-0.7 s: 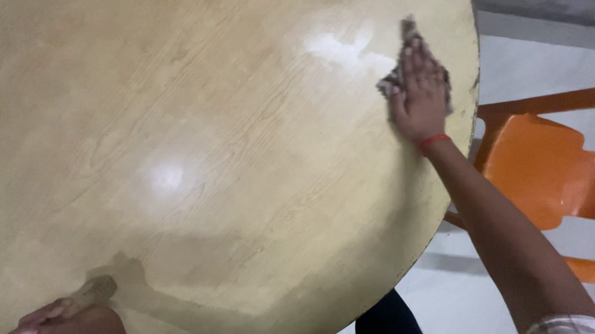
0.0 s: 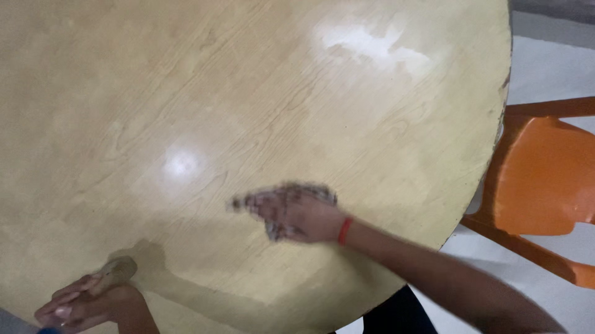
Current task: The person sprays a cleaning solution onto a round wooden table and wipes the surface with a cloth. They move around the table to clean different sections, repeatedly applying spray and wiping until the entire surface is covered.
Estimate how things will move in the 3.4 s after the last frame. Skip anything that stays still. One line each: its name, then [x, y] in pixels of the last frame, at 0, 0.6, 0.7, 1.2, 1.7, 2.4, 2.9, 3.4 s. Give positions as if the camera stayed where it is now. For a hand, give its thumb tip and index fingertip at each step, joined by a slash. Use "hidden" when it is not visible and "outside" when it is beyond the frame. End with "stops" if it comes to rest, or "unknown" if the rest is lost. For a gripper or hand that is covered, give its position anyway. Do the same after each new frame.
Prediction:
checkered wiping cloth: [286, 206] [380, 153] [363, 114] [431, 184] outside [116, 92] outside hidden
clear spray bottle with blue nozzle: [96, 289] [107, 297] [102, 301] [94, 295] [93, 296] [70, 332] outside [41, 320]
left hand: [60, 306]/[73, 292] [68, 315]/[90, 298] [51, 317]/[73, 300] [56, 301]/[69, 295] [67, 300]/[76, 299] [76, 296]/[72, 304] [48, 308]/[56, 312] [37, 304]/[55, 308]
right hand: [278, 229]/[258, 201] [360, 175]/[367, 137] [348, 142]/[340, 105] [410, 199]/[430, 163] [454, 1]/outside [115, 126]/[84, 83] outside unknown

